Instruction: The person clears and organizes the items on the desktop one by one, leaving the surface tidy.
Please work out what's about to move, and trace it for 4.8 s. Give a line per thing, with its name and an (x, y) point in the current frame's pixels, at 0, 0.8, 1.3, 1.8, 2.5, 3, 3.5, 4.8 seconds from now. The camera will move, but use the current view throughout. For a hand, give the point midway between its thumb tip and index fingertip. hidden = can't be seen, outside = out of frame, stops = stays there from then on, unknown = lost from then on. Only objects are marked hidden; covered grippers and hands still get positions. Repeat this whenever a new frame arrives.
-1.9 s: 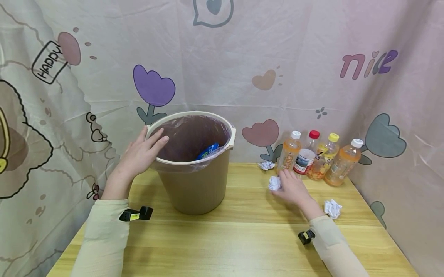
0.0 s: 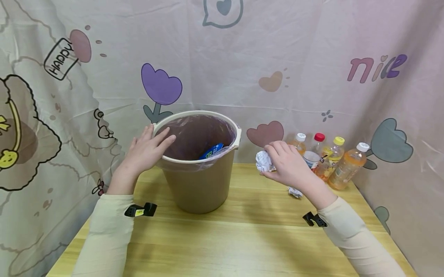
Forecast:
crumpled white paper ball: (264, 161) (259, 149) (251, 137) (241, 127) (222, 124) (212, 126) (211, 144) hidden
right hand: (260, 162) (255, 150) (247, 138) (237, 128) (216, 124) (206, 126) (204, 125) (229, 129)

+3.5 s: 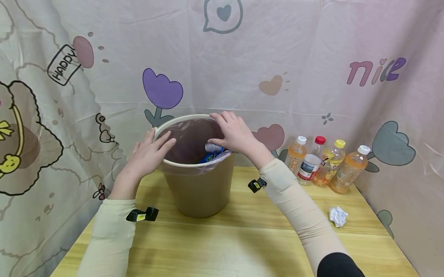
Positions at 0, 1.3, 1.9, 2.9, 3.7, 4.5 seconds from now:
right hand: (204, 128) (229, 132) (244, 143) (276, 174) (305, 184) (323, 190)

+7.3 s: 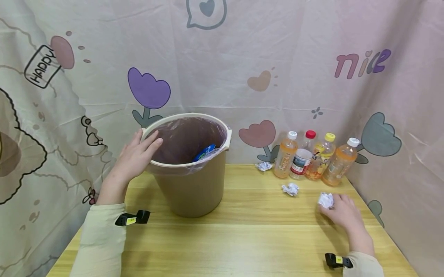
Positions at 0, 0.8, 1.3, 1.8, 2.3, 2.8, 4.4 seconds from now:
crumpled white paper ball: (326, 201) (317, 189) (301, 189) (289, 192) (278, 187) (266, 178) (242, 138)
right hand: (324, 203) (313, 192) (298, 194) (285, 196) (274, 193) (263, 184) (238, 143)

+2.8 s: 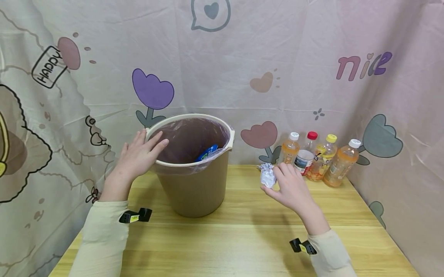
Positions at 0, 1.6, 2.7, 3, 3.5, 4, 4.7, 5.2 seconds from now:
crumpled white paper ball: (268, 178) (245, 138) (209, 125) (203, 124) (195, 121) (193, 121) hidden hidden
right hand: (265, 184) (241, 143) (206, 128) (198, 126) (190, 124) (187, 124) (186, 124) (193, 123)

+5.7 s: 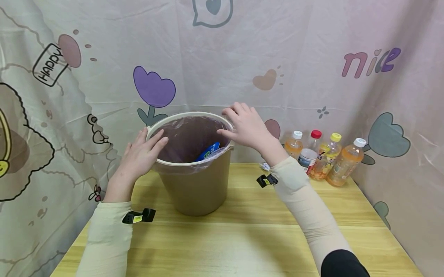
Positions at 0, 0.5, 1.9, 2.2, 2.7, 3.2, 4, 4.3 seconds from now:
right hand: (216, 124) (238, 132) (279, 165) (284, 168) (289, 175) (289, 181) (291, 190) (291, 189)

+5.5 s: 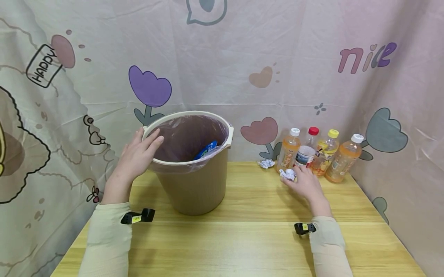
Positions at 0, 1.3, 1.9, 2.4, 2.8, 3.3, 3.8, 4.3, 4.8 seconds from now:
crumpled white paper ball: (288, 175) (271, 168) (263, 159) (256, 151) (252, 143) (245, 135) (233, 125) (219, 119) (204, 119)
right hand: (284, 173) (267, 172) (257, 163) (253, 154) (249, 147) (242, 138) (229, 129) (215, 122) (200, 121)

